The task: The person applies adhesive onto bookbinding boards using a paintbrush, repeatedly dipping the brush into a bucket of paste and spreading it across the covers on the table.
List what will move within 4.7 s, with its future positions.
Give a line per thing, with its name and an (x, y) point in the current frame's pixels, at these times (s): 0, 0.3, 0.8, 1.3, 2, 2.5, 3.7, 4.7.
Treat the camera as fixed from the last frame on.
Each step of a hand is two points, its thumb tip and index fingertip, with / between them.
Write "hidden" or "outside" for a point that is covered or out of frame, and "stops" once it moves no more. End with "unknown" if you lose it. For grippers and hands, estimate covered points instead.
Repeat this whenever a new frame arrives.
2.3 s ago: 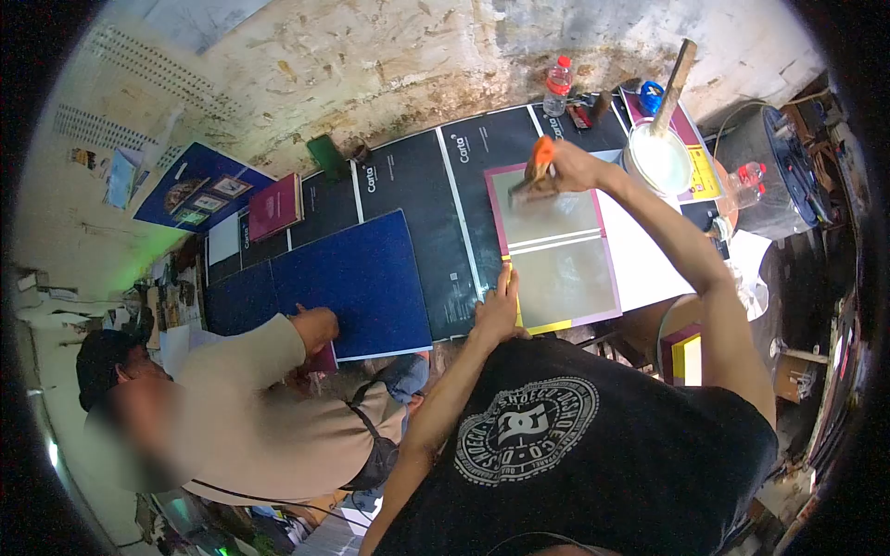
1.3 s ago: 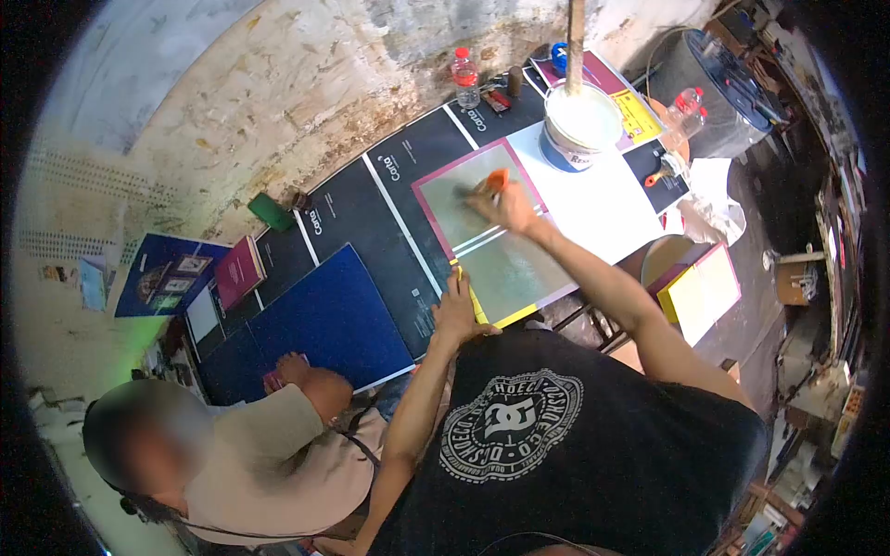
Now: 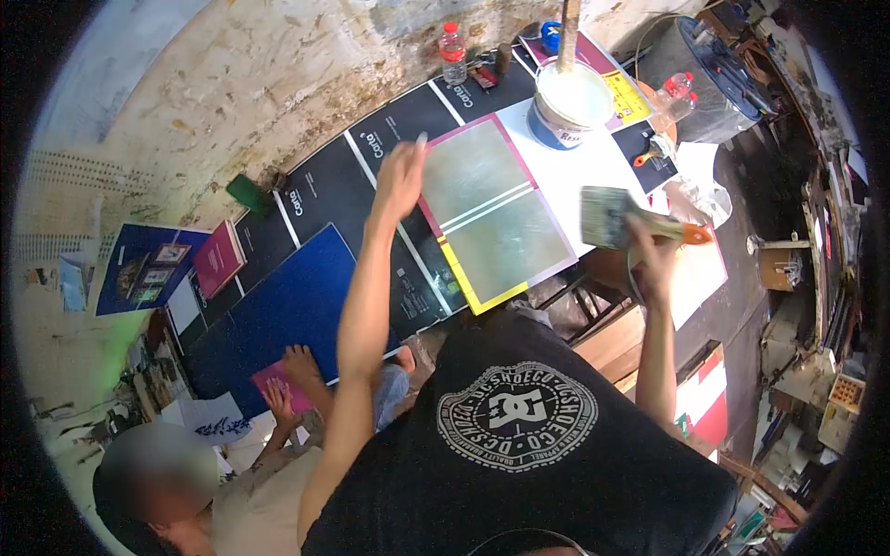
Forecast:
wide paintbrush with orange-tipped handle: (637, 222) (444, 207) (420, 253) (462, 309) (482, 278) (489, 296) (499, 264) (586, 213)
left hand: (424, 143)/(429, 149) (471, 126)/(448, 142) (475, 126)/(455, 143) (472, 130)/(449, 134) (476, 132)/(446, 136) (479, 134)/(449, 135) (480, 135)/(452, 137) (436, 220)/(419, 222)
right hand: (631, 225)/(631, 220) (446, 222)/(429, 198) (430, 258)/(415, 246) (468, 313)/(445, 296) (487, 287)/(463, 263) (493, 306)/(469, 289) (507, 273)/(485, 268) (575, 214)/(586, 206)

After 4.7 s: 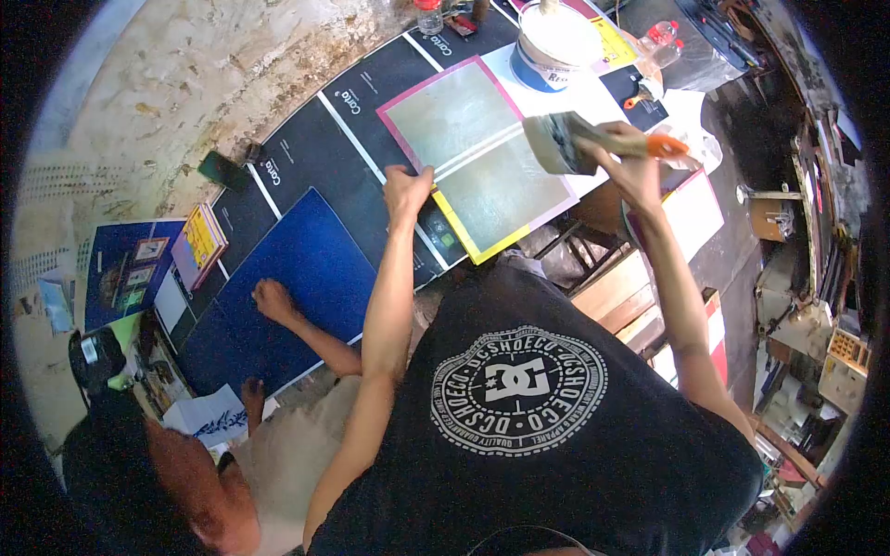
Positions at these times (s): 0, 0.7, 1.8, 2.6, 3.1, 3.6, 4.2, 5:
wide paintbrush with orange-tipped handle: (591, 143) (511, 153) (706, 140) outside (595, 7) (478, 52) (513, 142) (574, 170)
book cover board with magenta and yellow edges: (478, 153) (473, 154) (335, 280) (259, 333) stops
left hand: (425, 167)/(406, 172) (422, 178)/(416, 179) (292, 306)/(295, 311) (392, 314)/(376, 305) (431, 268)/(411, 249) (489, 249)/(447, 192) (490, 252)/(447, 192) (489, 261)/(445, 195)
right hand: (581, 144)/(590, 137) (503, 153)/(515, 151) (713, 135)/(708, 131) outside outside (464, 59)/(465, 35) (505, 148)/(511, 143) (561, 171)/(570, 174)

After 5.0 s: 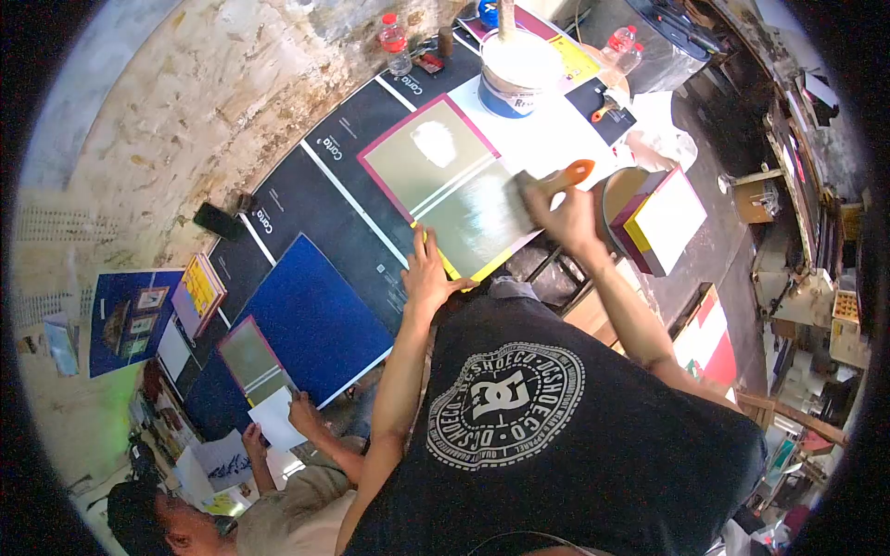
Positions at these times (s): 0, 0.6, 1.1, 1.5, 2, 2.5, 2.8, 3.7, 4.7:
wide paintbrush with orange-tipped handle: (542, 189) (475, 192) (430, 120) (438, 92) (506, 84) (504, 124) (538, 138) (548, 210) (463, 103)
right hand: (530, 193)/(540, 194) (472, 204)/(470, 191) (426, 135)/(428, 128) (435, 102)/(436, 98) (491, 90)/(497, 90) (493, 127)/(498, 123) (519, 134)/(526, 143) (537, 203)/(547, 213) (467, 113)/(465, 105)

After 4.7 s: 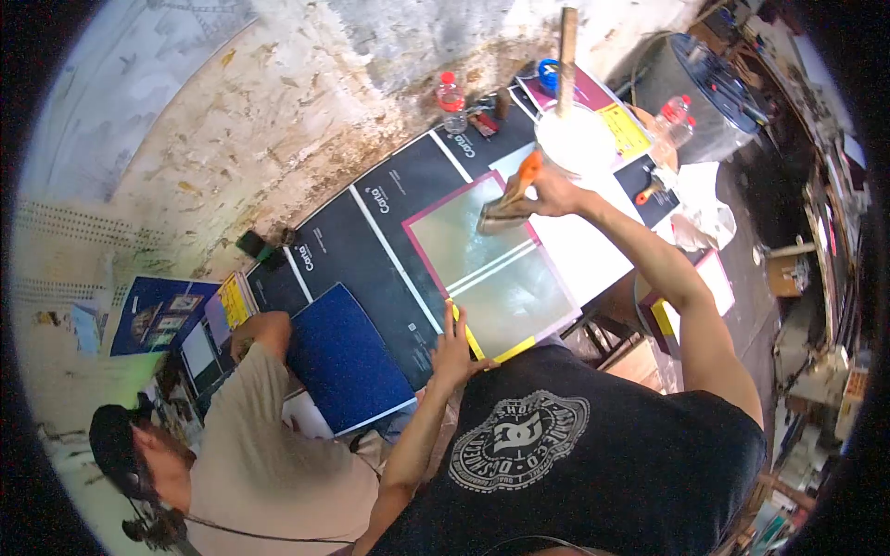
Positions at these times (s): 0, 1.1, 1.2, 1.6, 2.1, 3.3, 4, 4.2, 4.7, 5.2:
wide paintbrush with orange-tipped handle: (512, 197) (402, 200) (423, 210) (465, 151) (503, 167) (486, 293) (405, 272) (400, 271) (417, 306) (472, 265)
left hand: (493, 365)/(460, 308) (489, 365)/(460, 308) (489, 366)/(461, 308) (492, 365)/(460, 307) (492, 365)/(461, 307) (480, 172)/(467, 203) (490, 173)/(473, 192) (490, 171)/(472, 188) (493, 177)/(472, 194) (489, 182)/(467, 192)
right hand: (514, 210)/(513, 199) (402, 219)/(405, 209) (425, 221)/(427, 211) (460, 161)/(461, 154) (501, 173)/(498, 162) (490, 299)/(482, 285) (412, 270)/(396, 255) (398, 279)/(388, 270) (424, 309)/(414, 296) (477, 271)/(463, 253)

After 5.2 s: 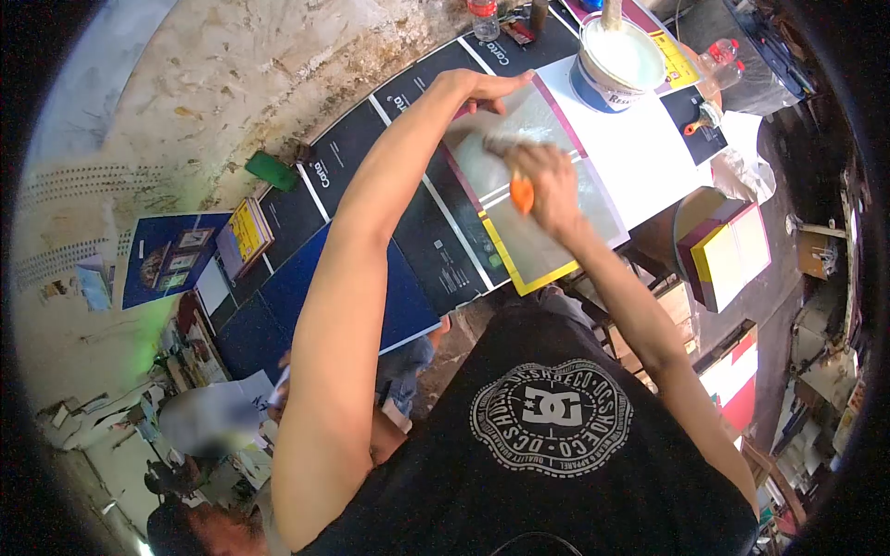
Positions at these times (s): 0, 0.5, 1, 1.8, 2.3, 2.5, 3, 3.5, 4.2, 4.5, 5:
wide paintbrush with orange-tipped handle: (513, 167) (520, 211) (506, 242) (541, 300) (510, 256) (544, 314) (575, 281) (640, 225) (524, 132) (562, 29) (633, 154)
left hand: (530, 82)/(503, 96) (538, 86)/(499, 112) (546, 90)/(511, 97) (542, 93)/(511, 94) (542, 94)/(510, 90) (538, 93)/(509, 87) (525, 312)/(519, 287) (530, 307)/(520, 287) (520, 253)/(496, 210) stops
right hand: (520, 175)/(503, 153) (526, 229)/(514, 207) (514, 253)/(493, 238) (549, 312)/(534, 295) (515, 266)/(501, 253) (553, 326)/(538, 314) (565, 284)/(574, 283) (626, 221)/(633, 220) (520, 147)/(522, 131) (546, 41)/(566, 45) (632, 154)/(636, 161)

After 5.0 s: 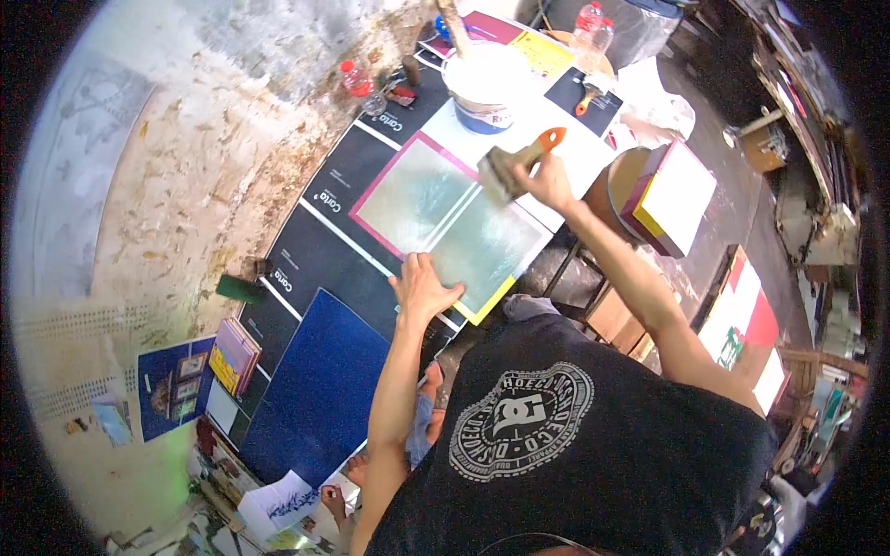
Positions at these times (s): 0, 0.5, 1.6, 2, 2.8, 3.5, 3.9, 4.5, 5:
wide paintbrush with orange-tipped handle: (516, 163) (699, 243) (524, 31) (495, 35) (433, 84) (490, 190) (495, 222) (538, 221) (494, 170)
book cover board with magenta and yellow edges: (452, 220) (447, 224) (351, 357) (303, 430) stops
left hand: (461, 287)/(426, 260) (406, 250)/(389, 250) (308, 364)/(292, 371) (377, 352)/(357, 351) (474, 307)/(425, 275) (478, 318)/(429, 279) stops
right hand: (512, 163)/(522, 167) (700, 237)/(704, 235) (525, 22)/(532, 23) (488, 25)/(500, 27) (423, 83)/(407, 63) (472, 191)/(487, 188) (484, 225)/(497, 219) (526, 227)/(545, 224) (478, 177)/(490, 172)

